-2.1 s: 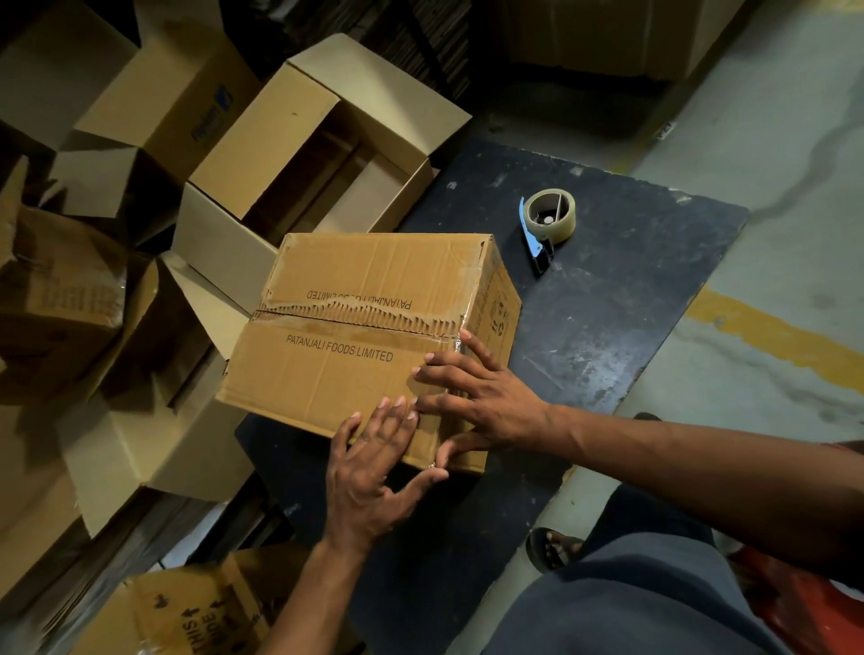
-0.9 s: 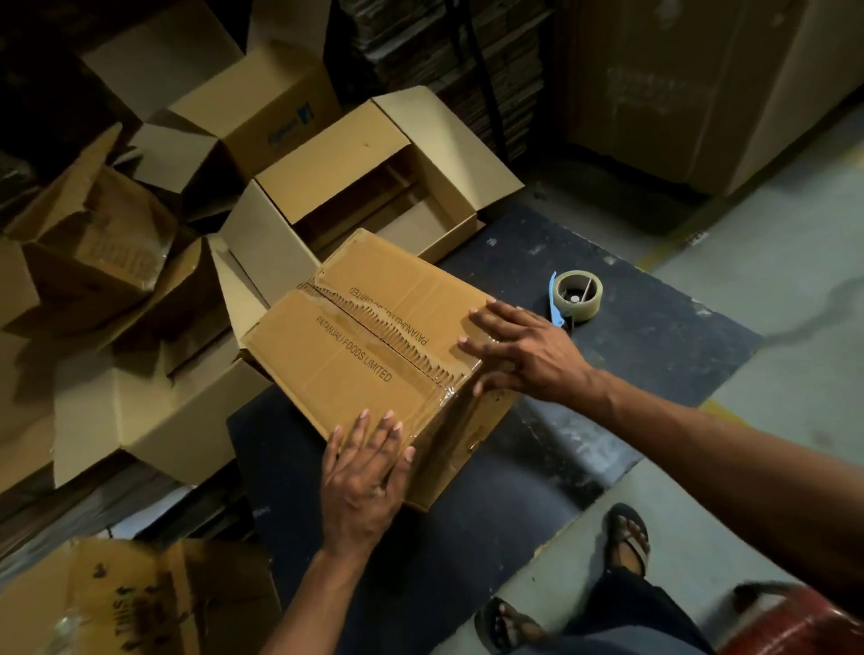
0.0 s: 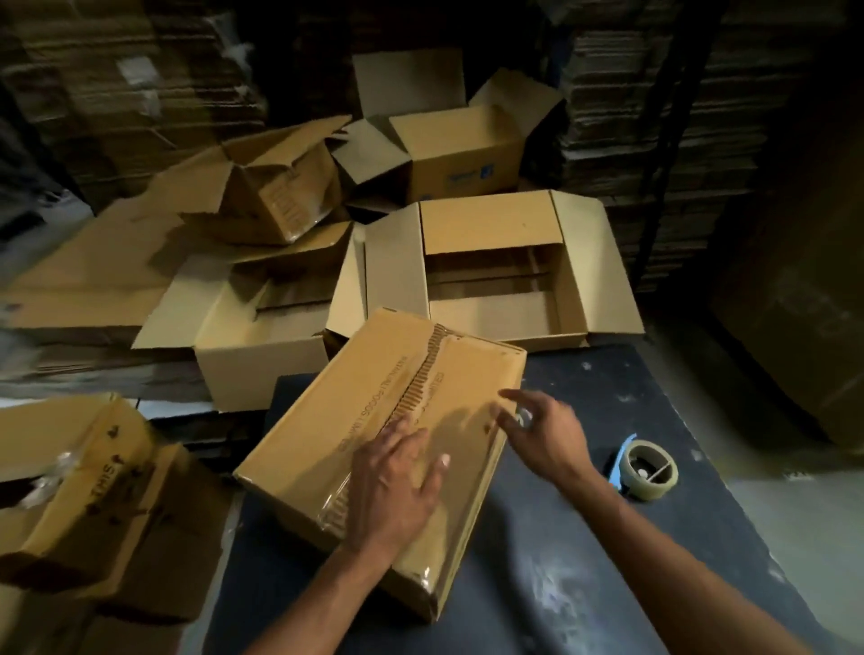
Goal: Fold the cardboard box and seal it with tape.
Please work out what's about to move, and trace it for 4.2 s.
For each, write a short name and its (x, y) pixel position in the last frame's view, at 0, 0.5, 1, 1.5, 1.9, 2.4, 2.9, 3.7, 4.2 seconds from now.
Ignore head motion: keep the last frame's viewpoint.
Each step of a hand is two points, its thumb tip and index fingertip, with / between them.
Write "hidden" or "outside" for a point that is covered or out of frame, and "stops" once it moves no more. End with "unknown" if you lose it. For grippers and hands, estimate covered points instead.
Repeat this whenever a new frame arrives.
Patanjali Foods cardboard box: (387, 446) (391, 434) (370, 452) (364, 456) (432, 466) (450, 440) (457, 438) (467, 450) (467, 450)
blue tape dispenser with tape roll: (644, 470) (644, 470) (644, 470) (644, 470) (644, 470) (644, 470) (660, 485) (622, 436) (490, 505)
left hand: (445, 451)/(425, 425) (476, 475)/(426, 398) (413, 472)/(374, 415) (380, 511)/(330, 462) (407, 511)/(386, 450) (570, 465)/(521, 417) (588, 468)/(544, 424) (533, 406)/(569, 433) (421, 497)/(444, 497)
right hand: (494, 407)/(498, 389) (503, 371)/(521, 367) (438, 544)/(457, 560) (470, 417)/(484, 394) (537, 519)/(553, 486) (644, 450)/(616, 425) (647, 466)/(637, 452) (644, 456)/(617, 406) (507, 528)/(447, 450)

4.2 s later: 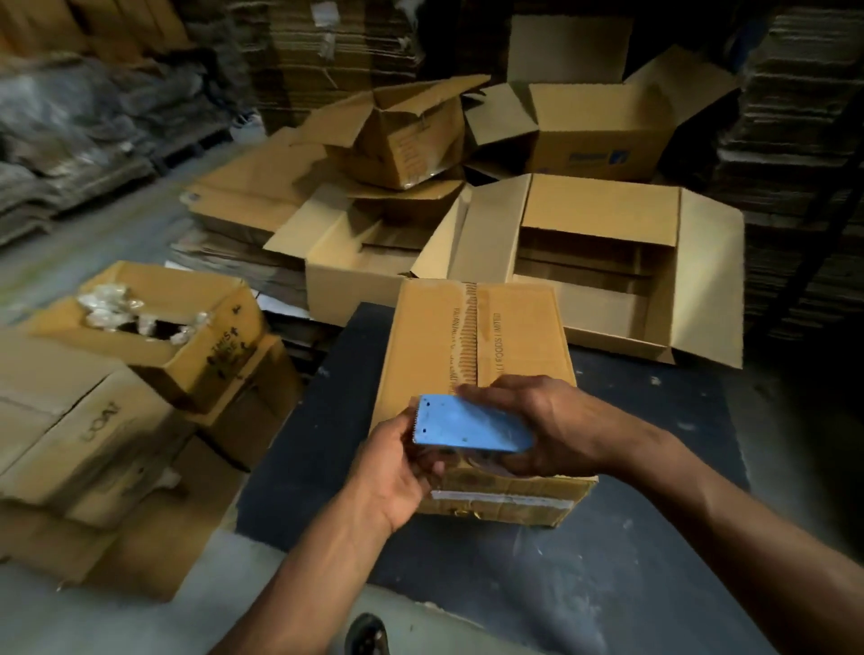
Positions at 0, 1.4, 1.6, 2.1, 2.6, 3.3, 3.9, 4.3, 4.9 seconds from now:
Patanjali Foods cardboard box: (479, 392) (467, 390) (467, 389) (453, 384) (464, 384) (466, 384) (473, 386) (483, 386) (490, 387)
blue tape dispenser with tape roll: (475, 428) (461, 456) (461, 455) (460, 452) (460, 455) (463, 451) (564, 462) (579, 473) (614, 477)
left hand: (425, 406)/(444, 416) (359, 456)/(365, 474) (355, 449)/(363, 467) (334, 437)/(338, 451) (364, 451)/(367, 476) (392, 471)/(417, 446) (408, 469)/(419, 444) (417, 491)/(421, 449) (513, 485)/(523, 451)
right hand: (485, 453)/(456, 373) (476, 458)/(434, 441) (476, 459)/(432, 441) (476, 454)/(432, 438) (471, 458)/(431, 441) (490, 450)/(442, 439) (591, 465)/(540, 445) (617, 481)/(557, 457) (654, 487)/(595, 458)

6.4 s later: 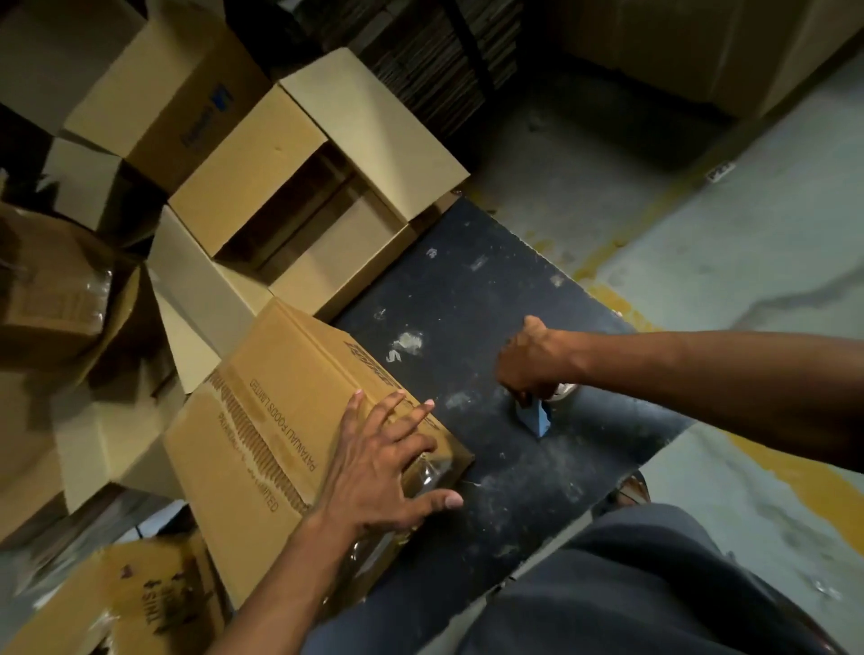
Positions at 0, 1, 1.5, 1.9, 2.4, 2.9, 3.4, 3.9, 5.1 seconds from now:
Patanjali Foods cardboard box: (297, 459) (291, 494) (288, 502) (291, 507) (284, 495) (289, 498) (276, 510) (268, 512) (259, 535)
blue tape dispenser with tape roll: (543, 401) (533, 356) stops
left hand: (459, 495)/(434, 451) (408, 437)/(427, 421) (405, 444)/(428, 429) (405, 450)/(430, 428) (408, 432)/(422, 426) (402, 433)/(421, 412) (366, 462)/(373, 421) (253, 575)/(265, 539) (250, 647)/(260, 585)
right hand: (529, 404)/(523, 384) (502, 433)/(455, 384) (418, 514)/(438, 452) (415, 538)/(423, 483) (414, 453)/(419, 432) (459, 460)/(468, 429) (433, 495)/(461, 426) (385, 496)/(388, 434) (316, 597)/(304, 515)

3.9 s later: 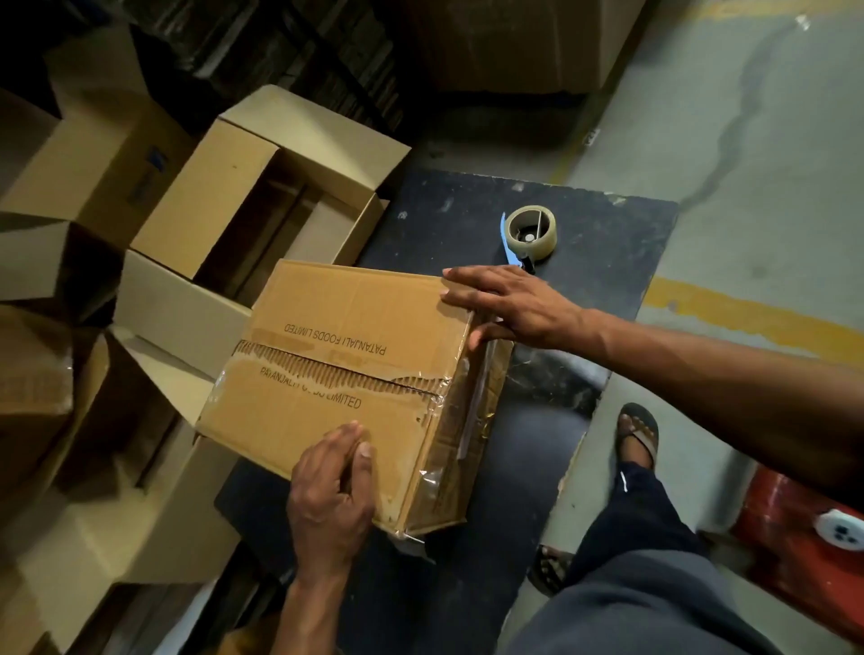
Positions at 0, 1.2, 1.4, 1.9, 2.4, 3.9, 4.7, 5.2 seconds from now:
left hand: (365, 453)/(361, 427) (386, 537)/(374, 470) (398, 526)/(379, 469) (416, 530)/(377, 462) (416, 532)/(380, 463) (443, 519)/(392, 461) (423, 515)/(398, 469) (416, 512)/(395, 471)
right hand: (464, 336)/(444, 285) (436, 451)/(395, 378) (425, 453)/(394, 382) (427, 478)/(398, 384) (421, 471)/(394, 389) (446, 529)/(394, 437) (424, 490)/(395, 436) (424, 481)/(395, 447)

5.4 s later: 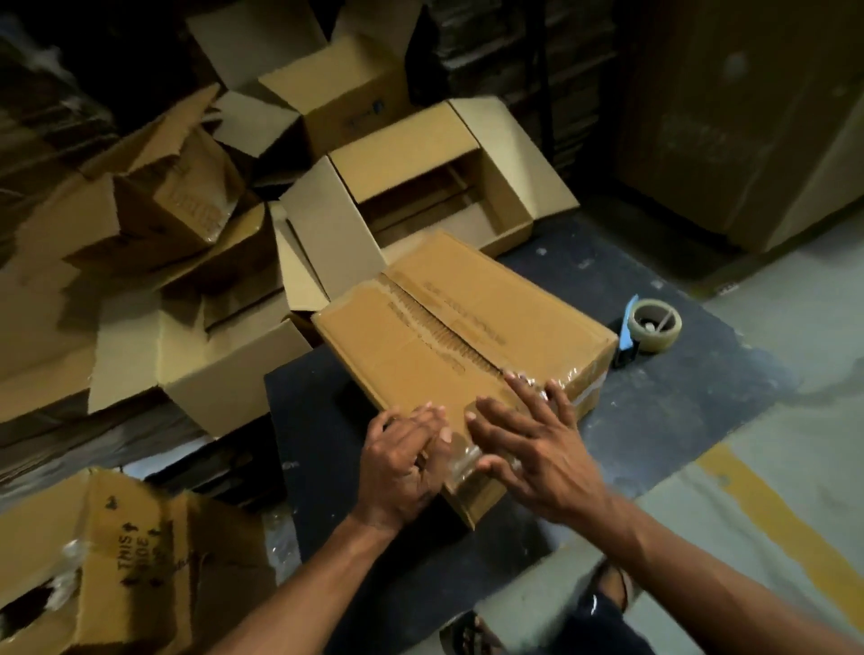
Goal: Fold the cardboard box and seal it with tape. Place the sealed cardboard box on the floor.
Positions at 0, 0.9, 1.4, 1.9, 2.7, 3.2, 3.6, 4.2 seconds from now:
Patanjali Foods cardboard box: (466, 358) (457, 338) (665, 80) outside (807, 325) (807, 331) (807, 331) hidden
left hand: (443, 431)/(447, 415) (378, 325)/(385, 340) (614, 30)/(570, 46) outside (786, 331)/(772, 316) (790, 293)/(771, 290) (725, 187)/(710, 188) (499, 229)/(492, 230)
right hand: (479, 450)/(472, 409) (469, 228)/(484, 243) (794, 42)/outside outside (841, 329)/(848, 326) (841, 299)/(839, 300) (766, 197)/(758, 199) (545, 225)/(534, 223)

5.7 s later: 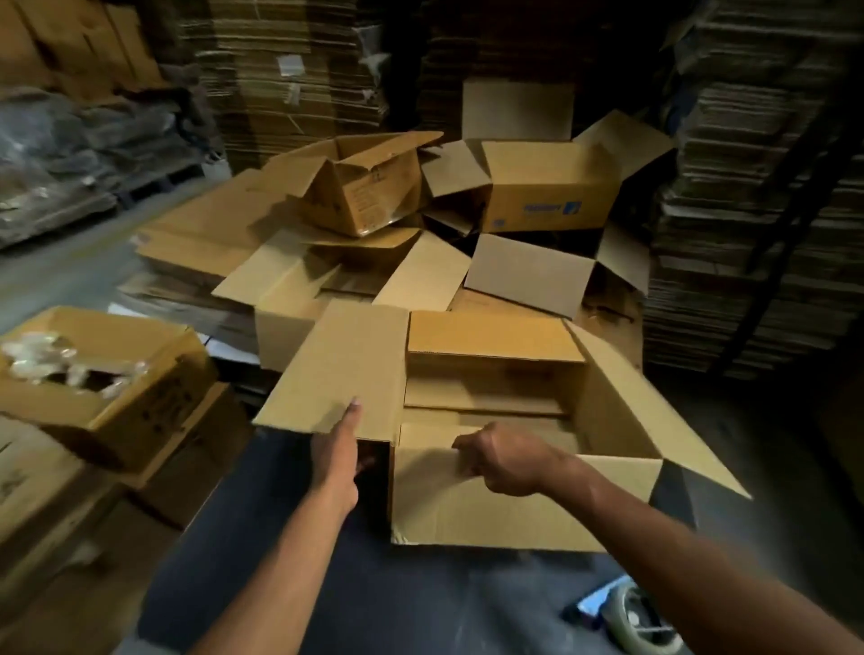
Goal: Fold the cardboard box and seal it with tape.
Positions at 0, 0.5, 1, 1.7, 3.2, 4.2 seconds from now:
Flipkart cardboard box with blue logo: (499, 425) (445, 495) (444, 521) (446, 495) (449, 436) (402, 438)
left hand: (360, 400)/(352, 405) (278, 510)/(254, 519) (258, 524)/(244, 513) (226, 468)/(223, 453) (456, 536)/(420, 475) (400, 480)/(374, 432)
right hand: (476, 469)/(455, 450) outside/(459, 548) (509, 606)/(588, 545) (669, 512)/(602, 498) (622, 499)/(624, 492) (439, 576)/(460, 552)

